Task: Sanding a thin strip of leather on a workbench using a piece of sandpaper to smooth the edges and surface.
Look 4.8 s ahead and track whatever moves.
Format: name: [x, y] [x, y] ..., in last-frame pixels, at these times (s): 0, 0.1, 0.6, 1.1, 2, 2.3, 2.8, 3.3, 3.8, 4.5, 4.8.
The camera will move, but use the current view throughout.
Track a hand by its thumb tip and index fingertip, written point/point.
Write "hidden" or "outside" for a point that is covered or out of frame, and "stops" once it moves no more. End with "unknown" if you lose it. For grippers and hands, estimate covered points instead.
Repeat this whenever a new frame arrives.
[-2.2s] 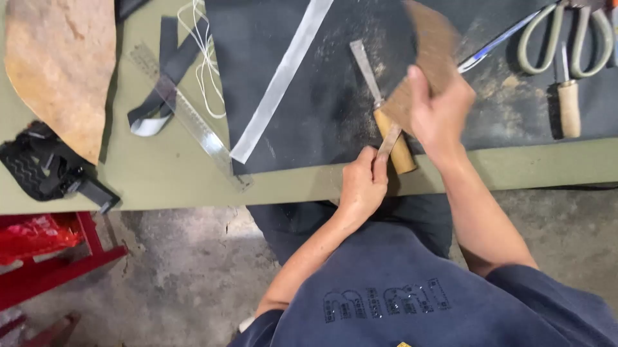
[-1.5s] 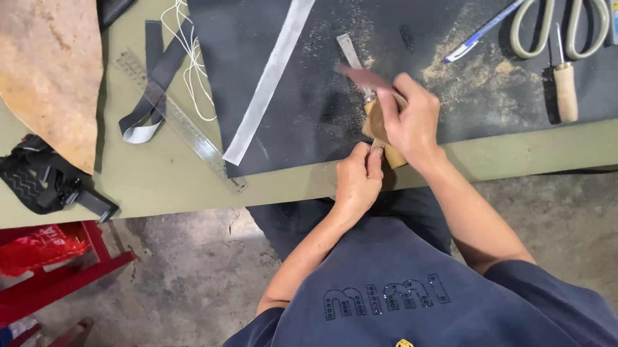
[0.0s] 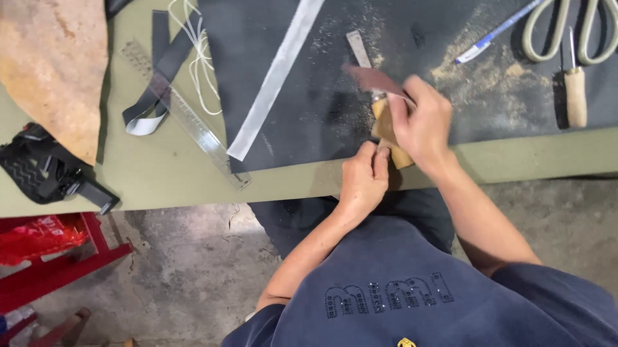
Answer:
reddish sandpaper sheet with brown backing: [384, 99] [398, 66] [394, 68] [392, 68] [400, 87] [466, 42] [509, 55] [393, 103] [421, 69] [427, 85] [393, 58]
thin tan leather strip: [382, 147] [386, 139] [387, 140] [387, 141] [389, 144] [394, 135] [399, 136] [385, 155] [392, 140] [386, 146] [389, 136]
left hand: [383, 151]/[376, 165] [383, 152]/[378, 166] [383, 151]/[382, 163] [385, 151]/[381, 163] [387, 153]/[382, 166] [389, 154]/[385, 167] [388, 155]/[391, 165] [381, 165]/[378, 178] [389, 148]/[383, 169] [385, 150]/[390, 160] [385, 152]/[390, 164]
right hand: [396, 92]/[411, 108] [400, 61]/[407, 74] [387, 67]/[398, 73] [384, 73]/[396, 72] [403, 79]/[417, 95] [439, 50]/[443, 51] [464, 65]/[476, 54] [391, 95]/[405, 105] [405, 74]/[422, 61] [406, 98]/[418, 112] [402, 61]/[411, 61]

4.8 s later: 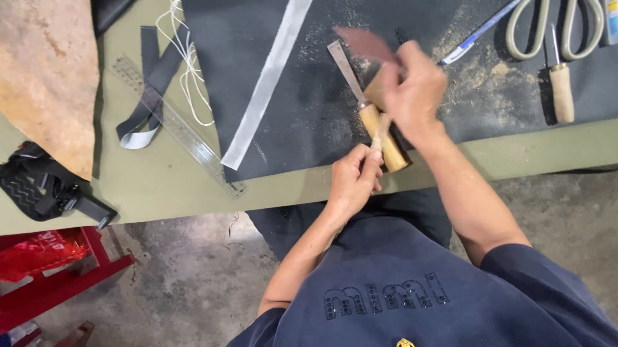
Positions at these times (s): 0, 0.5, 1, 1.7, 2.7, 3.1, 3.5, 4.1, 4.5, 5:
reddish sandpaper sheet with brown backing: [379, 62] [455, 66] [402, 99] [357, 98] [371, 61] [352, 78] [356, 83] [406, 57] [378, 62] [379, 62]
thin tan leather strip: [379, 138] [382, 140] [376, 152] [377, 147] [376, 141] [375, 145] [375, 144] [379, 137] [378, 140] [377, 142]
right hand: [388, 64]/[396, 64] [422, 80]/[427, 79] [386, 123]/[400, 119] [382, 96]/[387, 96] [377, 67]/[390, 72] [386, 86]/[388, 83] [391, 82]/[392, 88] [409, 62]/[420, 68] [383, 65]/[399, 67] [385, 70]/[399, 76]

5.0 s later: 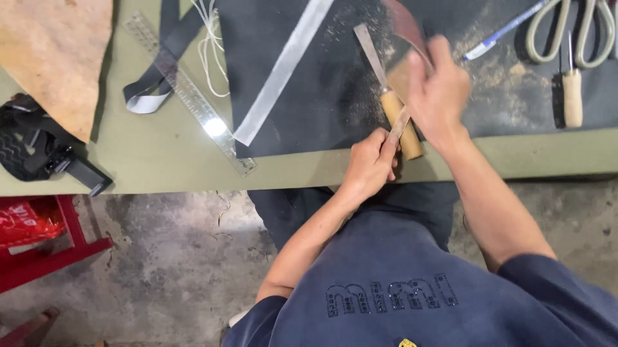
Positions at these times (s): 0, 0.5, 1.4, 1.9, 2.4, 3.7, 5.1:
reddish sandpaper sheet with brown backing: [410, 46] [446, 62] [382, 104] [381, 80] [401, 50] [380, 74] [462, 51]
right hand: [416, 53]/[427, 63] [440, 65]/[454, 77] [419, 95]/[422, 98] [419, 87]/[414, 85] [419, 51]/[424, 59] [415, 77]/[420, 73] [433, 62]/[432, 65]

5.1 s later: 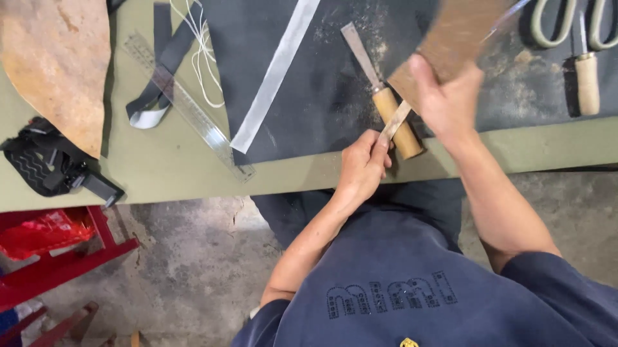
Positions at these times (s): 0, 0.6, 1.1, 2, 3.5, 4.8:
reddish sandpaper sheet with brown backing: [449, 43] [401, 113] [370, 119] [360, 101] [451, 36] [401, 108]
thin tan leather strip: [393, 124] [383, 138] [383, 140] [385, 130] [390, 121] [377, 142]
right hand: [419, 57]/[419, 60] [398, 106]/[404, 111] [391, 102]/[402, 104] [402, 93]/[398, 89] [431, 51]/[438, 62] [394, 107]/[402, 107]

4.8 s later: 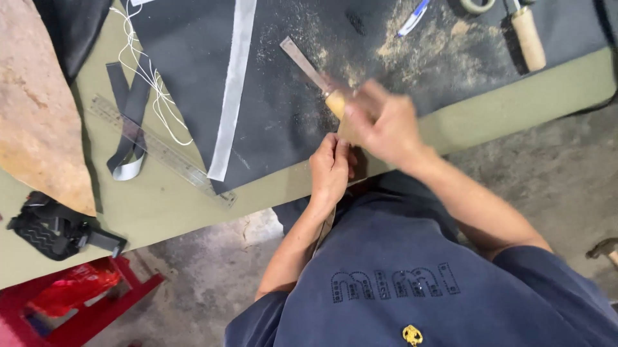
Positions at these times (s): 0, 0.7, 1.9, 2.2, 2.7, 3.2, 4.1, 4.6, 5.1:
reddish sandpaper sheet with brown backing: [353, 106] [370, 49] [331, 74] [366, 91] [387, 45] [379, 64] [398, 26] [413, 24] [407, 25]
thin tan leather strip: [343, 141] [348, 129] [349, 126] [344, 141] [351, 135] [347, 141] [344, 131] [347, 128] [349, 121]
left hand: [341, 140]/[352, 149] [345, 134]/[355, 147] [345, 139]/[353, 150] [344, 137]/[354, 146] [347, 139]/[357, 146] [343, 145]/[353, 158] [337, 156]/[347, 168] [339, 148]/[353, 158] [343, 137]/[356, 147]
right hand: [346, 108]/[354, 104] [355, 77]/[357, 78] [363, 69]/[360, 74] [358, 109]/[362, 110] [352, 90]/[354, 67] [342, 107]/[353, 98] [365, 59]/[371, 60] [375, 67]/[385, 53] [367, 51]/[370, 46]

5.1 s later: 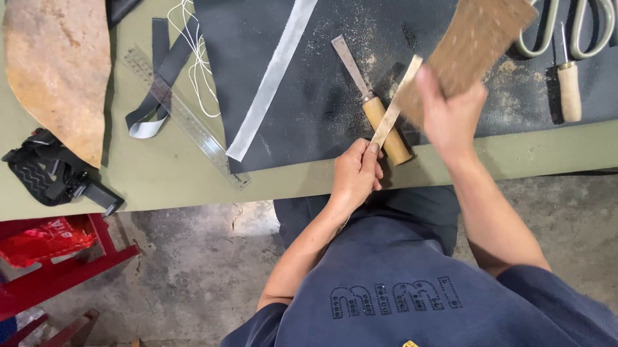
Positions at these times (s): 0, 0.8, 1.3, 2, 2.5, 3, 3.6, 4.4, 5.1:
reddish sandpaper sheet with brown backing: [467, 52] [395, 59] [417, 53] [395, 108] [381, 113] [362, 126] [408, 68] [360, 86] [430, 51]
thin tan leather strip: [381, 132] [379, 136] [378, 142] [378, 145] [377, 144] [384, 133] [377, 130] stops
right hand: [421, 68]/[425, 64] [395, 56]/[400, 60] [405, 56]/[423, 46] [387, 109]/[397, 111] [399, 114]/[400, 119] [405, 121]/[405, 122] [394, 75]/[409, 53] [395, 83]/[397, 87] [400, 73]/[404, 80]

